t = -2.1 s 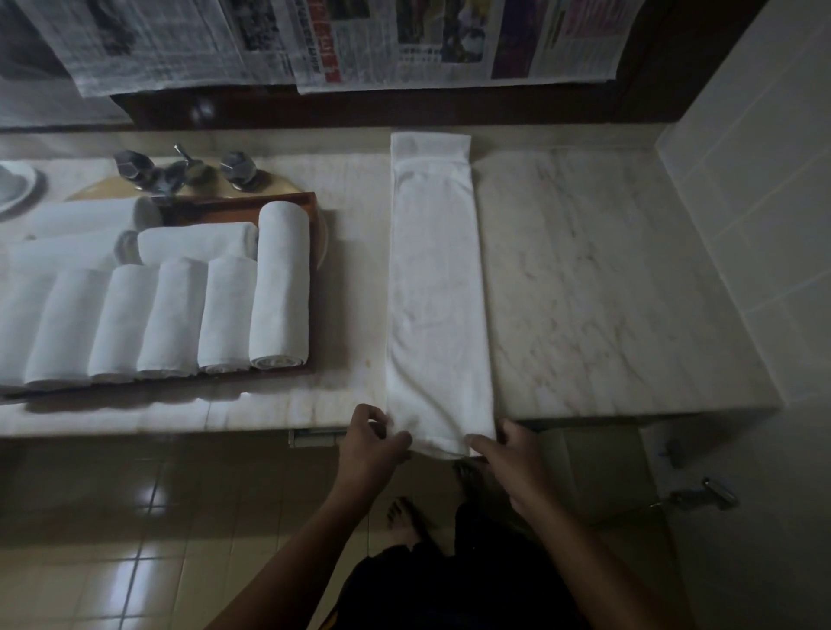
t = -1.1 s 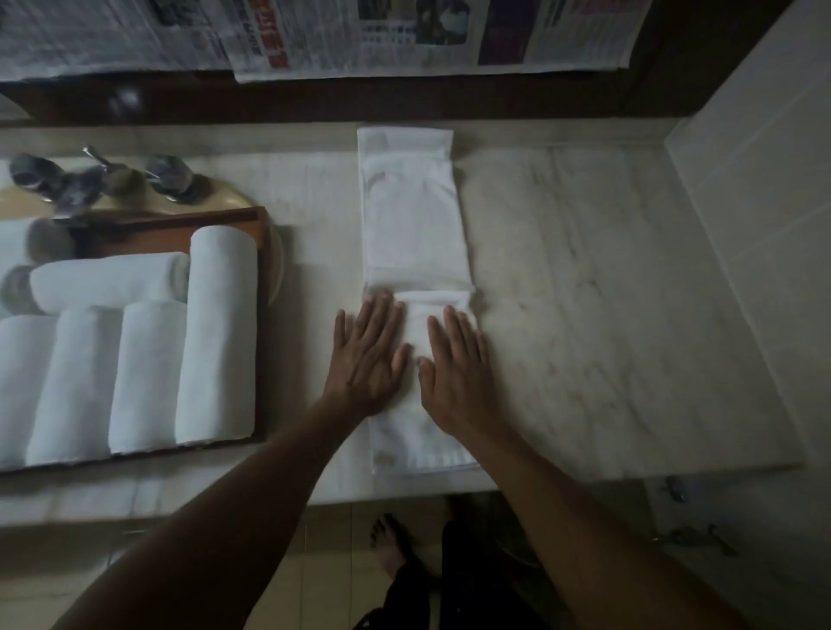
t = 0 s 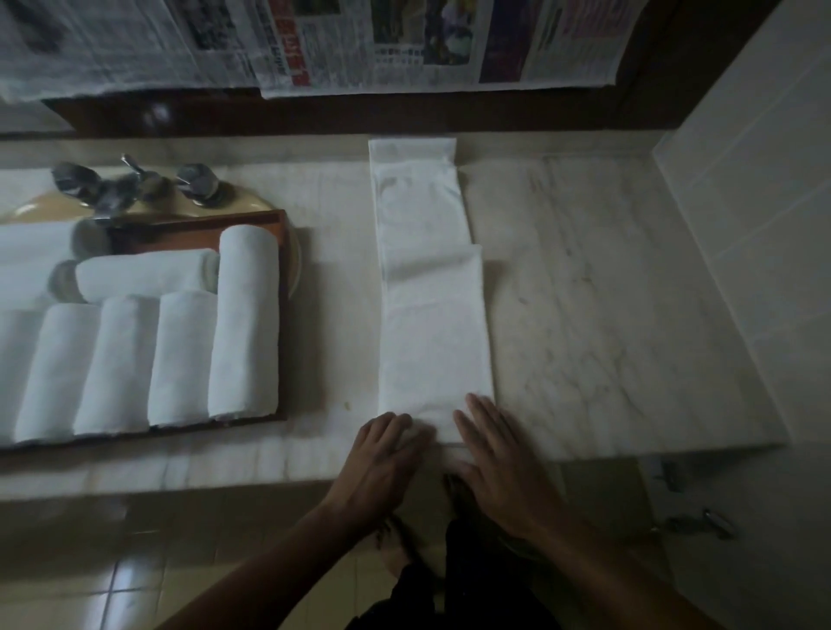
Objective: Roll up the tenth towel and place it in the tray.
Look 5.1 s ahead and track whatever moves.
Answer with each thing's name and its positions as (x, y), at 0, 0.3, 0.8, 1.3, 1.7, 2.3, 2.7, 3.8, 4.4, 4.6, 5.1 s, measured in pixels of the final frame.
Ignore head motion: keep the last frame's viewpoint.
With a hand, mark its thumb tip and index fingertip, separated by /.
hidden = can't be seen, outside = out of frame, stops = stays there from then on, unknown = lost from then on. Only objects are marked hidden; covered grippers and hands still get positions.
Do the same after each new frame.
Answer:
white hand towel: (428, 288) (428, 307) (432, 310) (437, 314) (437, 312) (431, 308) (431, 309) (437, 317) (435, 313) (435, 314) (441, 330)
left hand: (421, 459)/(432, 431) (393, 478)/(420, 452) (394, 455)/(394, 447) (389, 469)/(408, 465) (378, 484)/(405, 462) (390, 445)/(392, 438) (393, 440)/(411, 437) (395, 451)/(390, 440) (382, 479)/(414, 416) (392, 476)/(419, 425) (406, 462)/(406, 447)
right hand: (461, 458)/(461, 413) (489, 467)/(476, 454) (493, 452)/(488, 445) (491, 467)/(464, 461) (481, 468)/(462, 458) (476, 432)/(469, 427) (479, 448)/(459, 440) (484, 435)/(466, 425) (468, 459)/(452, 425) (472, 454)/(453, 428) (482, 448)/(473, 435)

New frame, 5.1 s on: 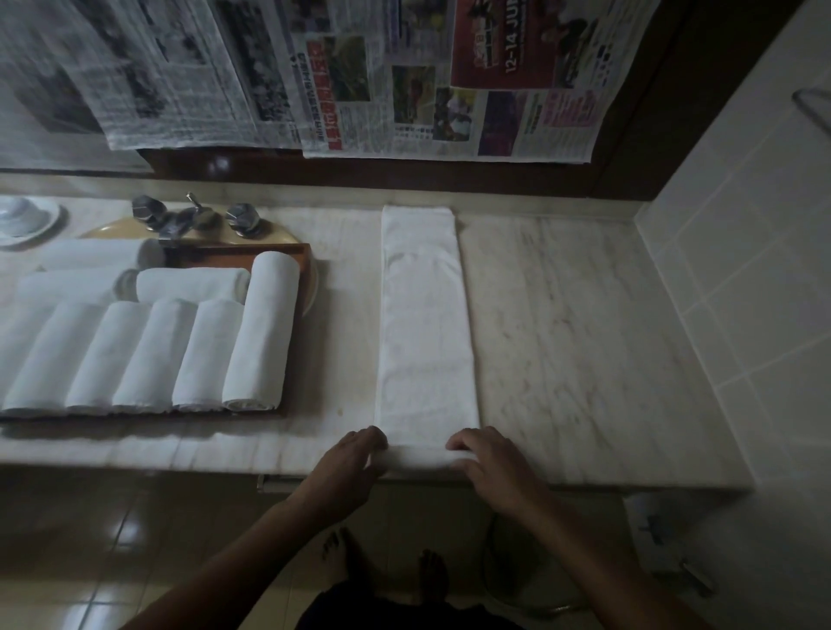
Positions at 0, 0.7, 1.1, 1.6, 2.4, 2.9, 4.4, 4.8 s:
white hand towel: (426, 348) (426, 341) (425, 336) (423, 356) (422, 345) (422, 340) (418, 374) (418, 374)
left hand: (385, 463)/(386, 448) (404, 480)/(412, 433) (383, 454)/(404, 405) (381, 468)/(389, 443) (396, 443)/(391, 409) (380, 437)/(403, 395) (393, 469)/(393, 435) (395, 457)/(391, 431)
right hand: (453, 456)/(448, 445) (461, 474)/(444, 433) (461, 452)/(441, 410) (455, 465)/(447, 435) (451, 457)/(436, 420) (457, 431)/(433, 388) (440, 457)/(426, 417) (439, 471)/(430, 438)

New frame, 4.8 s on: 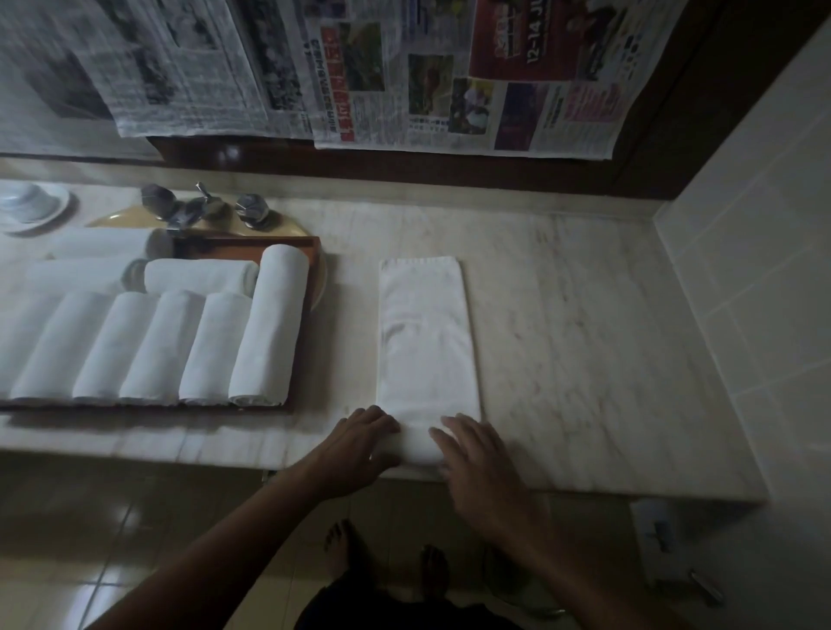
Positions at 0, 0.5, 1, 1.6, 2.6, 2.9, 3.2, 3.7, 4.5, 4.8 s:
white hand towel: (427, 374) (425, 364) (426, 376) (427, 390) (426, 407) (425, 401) (423, 400) (422, 391) (421, 399) (424, 424)
left hand: (402, 458)/(399, 431) (403, 465)/(412, 410) (394, 454)/(404, 404) (395, 458)/(397, 421) (394, 471)/(409, 417) (396, 465)/(406, 416) (389, 457)/(388, 398) (404, 425)/(408, 404) (417, 436)/(409, 387) (412, 442)/(401, 423)
right hand: (446, 474)/(438, 440) (443, 453)/(429, 408) (450, 449)/(434, 400) (442, 464)/(443, 428) (440, 465)/(430, 421) (440, 478)/(427, 430) (432, 461)/(428, 417) (434, 431)/(430, 390) (431, 438)/(420, 388) (429, 462)/(431, 411)

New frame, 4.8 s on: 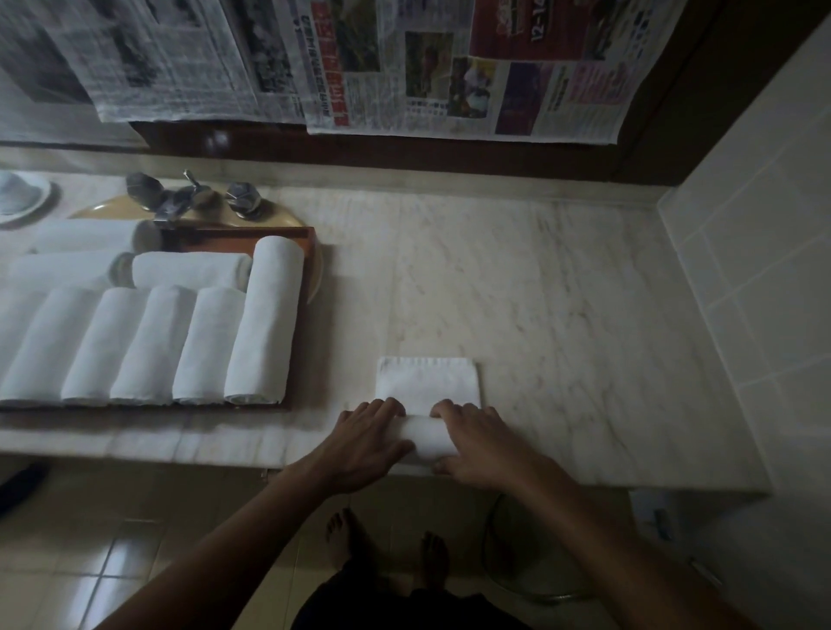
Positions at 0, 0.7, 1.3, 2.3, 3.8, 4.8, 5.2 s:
white hand towel: (426, 421) (418, 390) (422, 403) (413, 412) (63, 368) (208, 222) (211, 235)
left hand: (413, 440)/(402, 420) (395, 391)/(375, 369) (383, 393)/(359, 377) (395, 391)/(385, 396) outside (164, 182)/(157, 201) (161, 208)/(147, 225)
right hand: (431, 459)/(433, 407) (436, 426)/(420, 354) (433, 441)/(427, 383) (441, 424)/(403, 375) (88, 357)/(116, 326) (220, 207)/(239, 213) (229, 219)/(244, 227)

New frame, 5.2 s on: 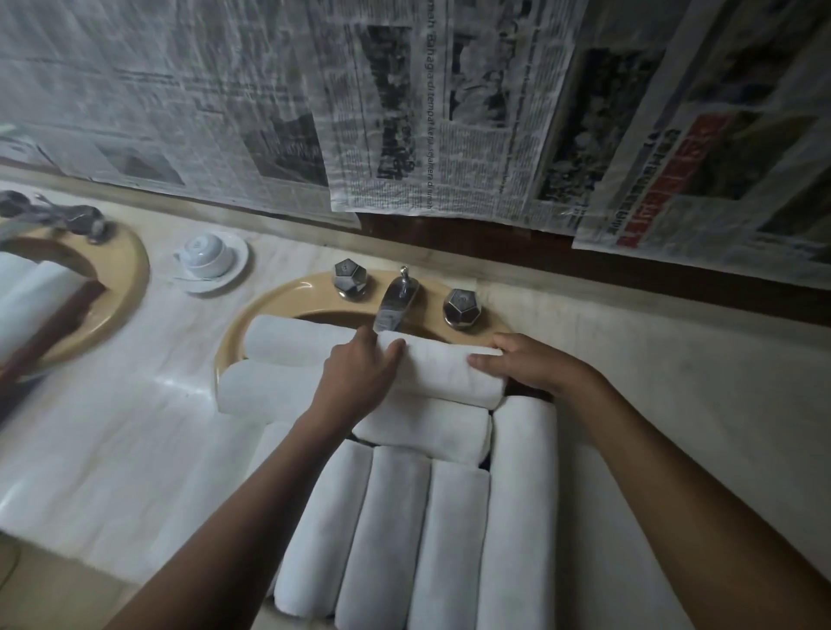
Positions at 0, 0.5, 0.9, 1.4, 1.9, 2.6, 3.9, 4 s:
white hand towel: (439, 369) (436, 373) (438, 375) (438, 375) (438, 375) (442, 380) (419, 378) (419, 378)
left hand: (397, 339)/(376, 357) (391, 347)/(377, 358) (294, 360)/(281, 355) (205, 460)/(221, 463) (321, 392)/(318, 373) (394, 372)/(382, 353) (265, 435)/(255, 391) (265, 435)/(256, 392)
right hand: (469, 357)/(474, 359) (461, 354)/(480, 360) (533, 378)/(546, 367) (554, 472)/(560, 469) (491, 373)/(514, 377) (479, 366)/(493, 376) (402, 438)/(401, 394) (403, 437)/(402, 394)

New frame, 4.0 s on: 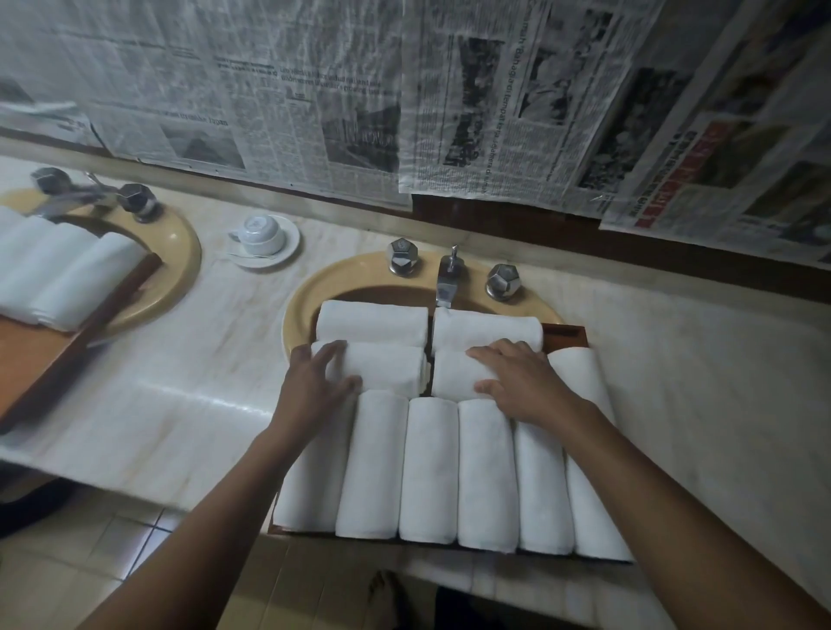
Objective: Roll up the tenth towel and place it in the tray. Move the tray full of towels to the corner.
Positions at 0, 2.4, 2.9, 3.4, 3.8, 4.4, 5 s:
white hand towel: (488, 330) outside outside outside outside outside outside
wooden tray of rolled towels: (448, 421) outside outside outside outside outside outside
left hand: (357, 380)/(343, 345) (817, 468)/(760, 466) unknown

